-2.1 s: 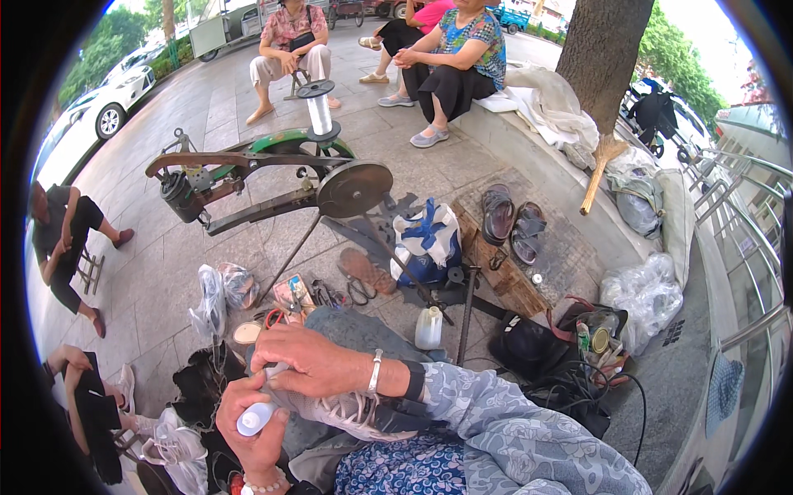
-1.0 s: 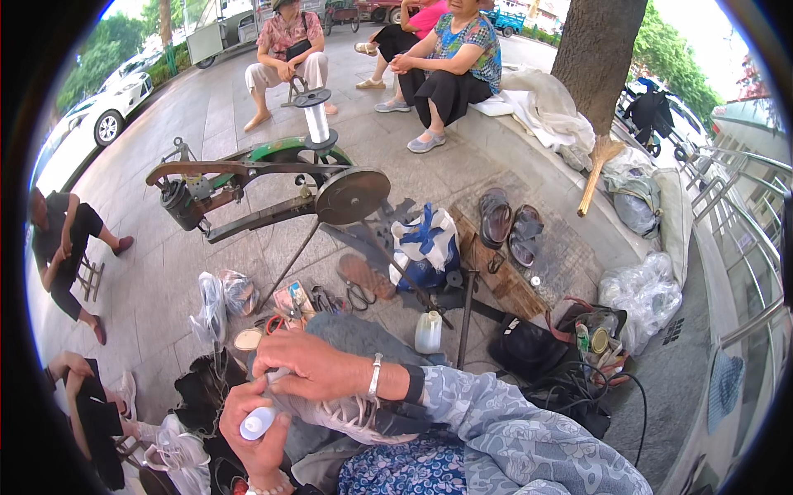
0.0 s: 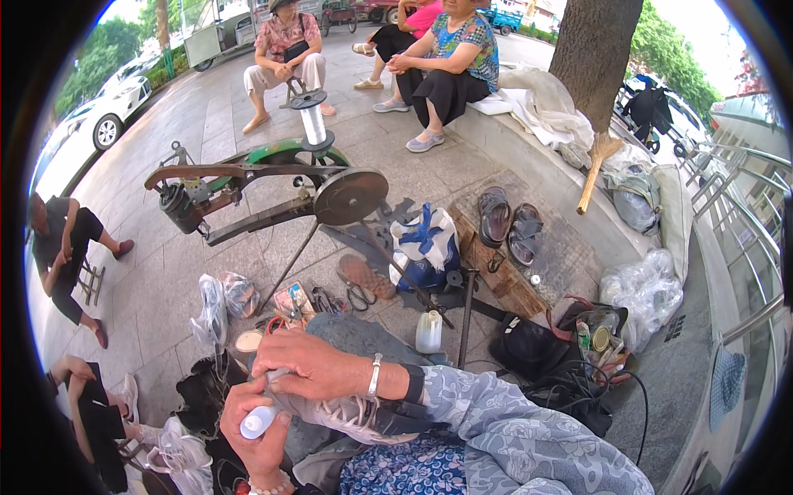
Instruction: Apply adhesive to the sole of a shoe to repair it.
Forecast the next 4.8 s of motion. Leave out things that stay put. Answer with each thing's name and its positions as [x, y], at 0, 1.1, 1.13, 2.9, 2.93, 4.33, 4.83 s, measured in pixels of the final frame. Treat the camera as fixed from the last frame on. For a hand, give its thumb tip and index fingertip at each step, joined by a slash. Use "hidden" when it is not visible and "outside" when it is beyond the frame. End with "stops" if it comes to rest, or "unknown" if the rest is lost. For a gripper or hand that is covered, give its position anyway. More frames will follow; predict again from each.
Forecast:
right hand: [277, 388]/[265, 375] [278, 388]/[261, 378] [278, 388]/[261, 378] [278, 389]/[259, 378] [278, 389]/[259, 378] [284, 383]/[247, 360] [280, 382]/[251, 360]

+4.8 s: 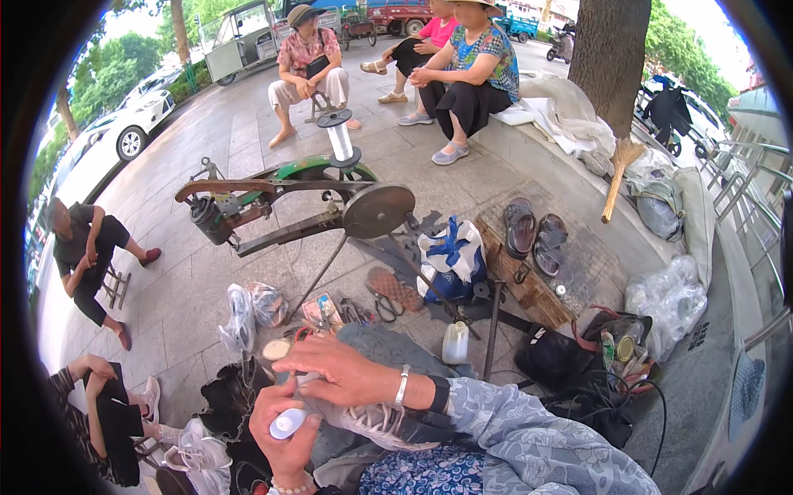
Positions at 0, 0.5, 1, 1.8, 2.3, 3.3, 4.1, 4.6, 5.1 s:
small white glue bottle: [287, 423] [290, 425] [316, 422] [308, 430] stops
left hand: [322, 421]/[299, 405] [319, 414]/[300, 399] [339, 418]/[324, 404] [330, 426]/[314, 412] [326, 423]/[310, 406] stops
right hand: [307, 388]/[279, 366] [310, 384]/[280, 361] [327, 380]/[293, 345] [313, 391]/[294, 377] [312, 387]/[291, 373] [307, 389]/[291, 376] [302, 390]/[285, 375] stops

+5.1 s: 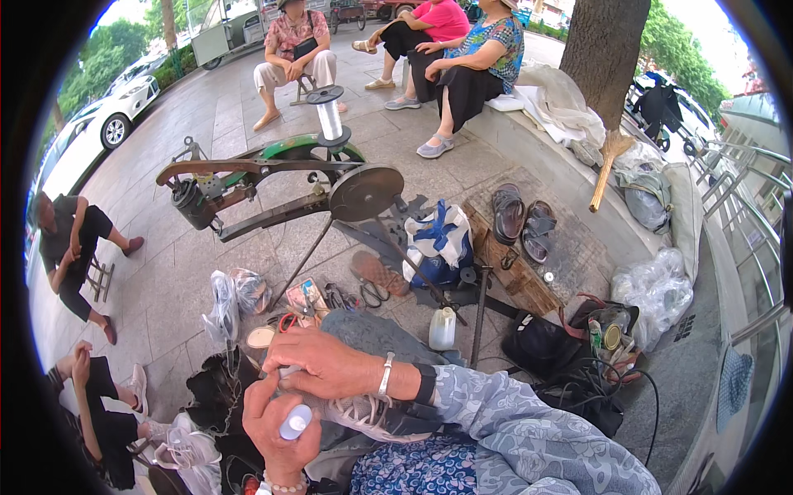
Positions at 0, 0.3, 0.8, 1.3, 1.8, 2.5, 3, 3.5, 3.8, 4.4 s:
pale pink lace-up sneaker: [353, 411] [353, 413] [354, 402] [350, 408] [346, 385] [347, 385] [333, 402] [330, 409] stops
small white glue bottle: [296, 422] [296, 425] [293, 408] [303, 412] [287, 400] [277, 403] [254, 403] [244, 400] stops
left hand: [312, 416]/[294, 399] [315, 418]/[294, 401] [314, 405]/[296, 389] [313, 406]/[298, 394] [313, 401]/[303, 387] [303, 402]/[292, 390] [263, 408]/[248, 391] [239, 410]/[231, 387] stops
right hand: [289, 383]/[273, 370] [289, 385]/[274, 372] [299, 373]/[272, 358] [295, 374]/[266, 352] [316, 354]/[297, 312] [314, 359]/[293, 314] [303, 390]/[271, 346] [297, 401]/[263, 358] stops

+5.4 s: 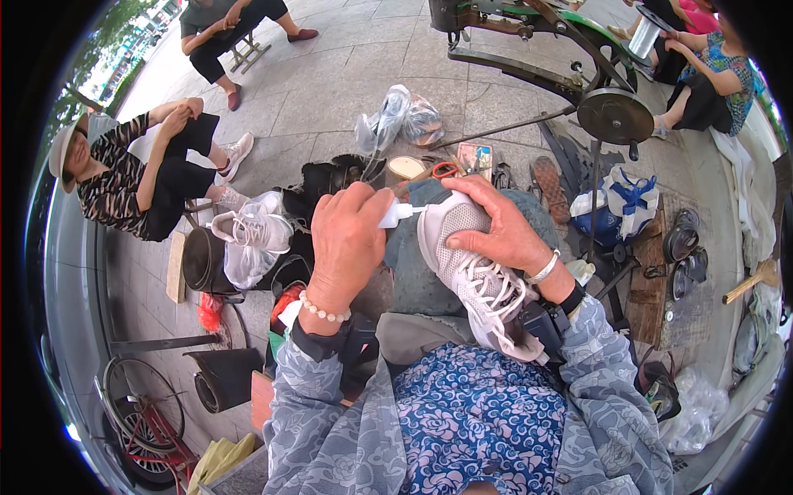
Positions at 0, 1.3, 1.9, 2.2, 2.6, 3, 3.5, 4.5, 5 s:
pale pink lace-up sneaker: [475, 277] [480, 277] [498, 289] [496, 301] [493, 309] [492, 314] [490, 319] [491, 310] [468, 326]
small white glue bottle: [392, 214] [396, 226] [420, 209] [417, 222] [412, 230] [411, 234] [410, 239] [409, 231] [370, 249]
left hand: [373, 221]/[389, 193] [379, 238]/[392, 209] [443, 223]/[441, 199] [442, 247]/[444, 218] [446, 265]/[442, 227] [442, 274]/[445, 232] [441, 278]/[440, 233] [447, 265]/[441, 219] [397, 286]/[390, 240]
right hand: [449, 247]/[446, 184] [456, 241]/[451, 181] [488, 245]/[478, 194] [483, 264]/[464, 214] [467, 273]/[452, 230] [462, 282]/[452, 239] [456, 294]/[453, 247] [458, 275]/[454, 233] [422, 302]/[416, 258]

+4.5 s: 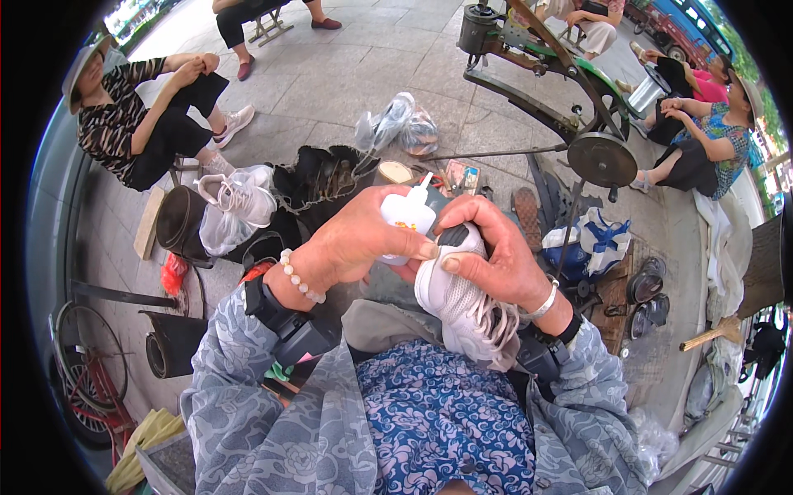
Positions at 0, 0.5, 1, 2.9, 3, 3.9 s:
pale pink lace-up sneaker: [468, 302] [442, 317] [449, 336] [453, 347] [450, 350] [452, 355]
small white glue bottle: [406, 217] [366, 226] hidden [342, 263] [339, 268] [333, 269]
left hand: [437, 251]/[435, 213] [384, 266]/[384, 223] [355, 295]/[373, 269] [358, 300]/[376, 251] [356, 301]/[375, 253] [348, 303]/[370, 258]
right hand: [444, 265]/[446, 227] [406, 284]/[407, 243] [371, 312]/[374, 250] [389, 320]/[373, 251] [390, 321]/[373, 251] [399, 326]/[375, 247]

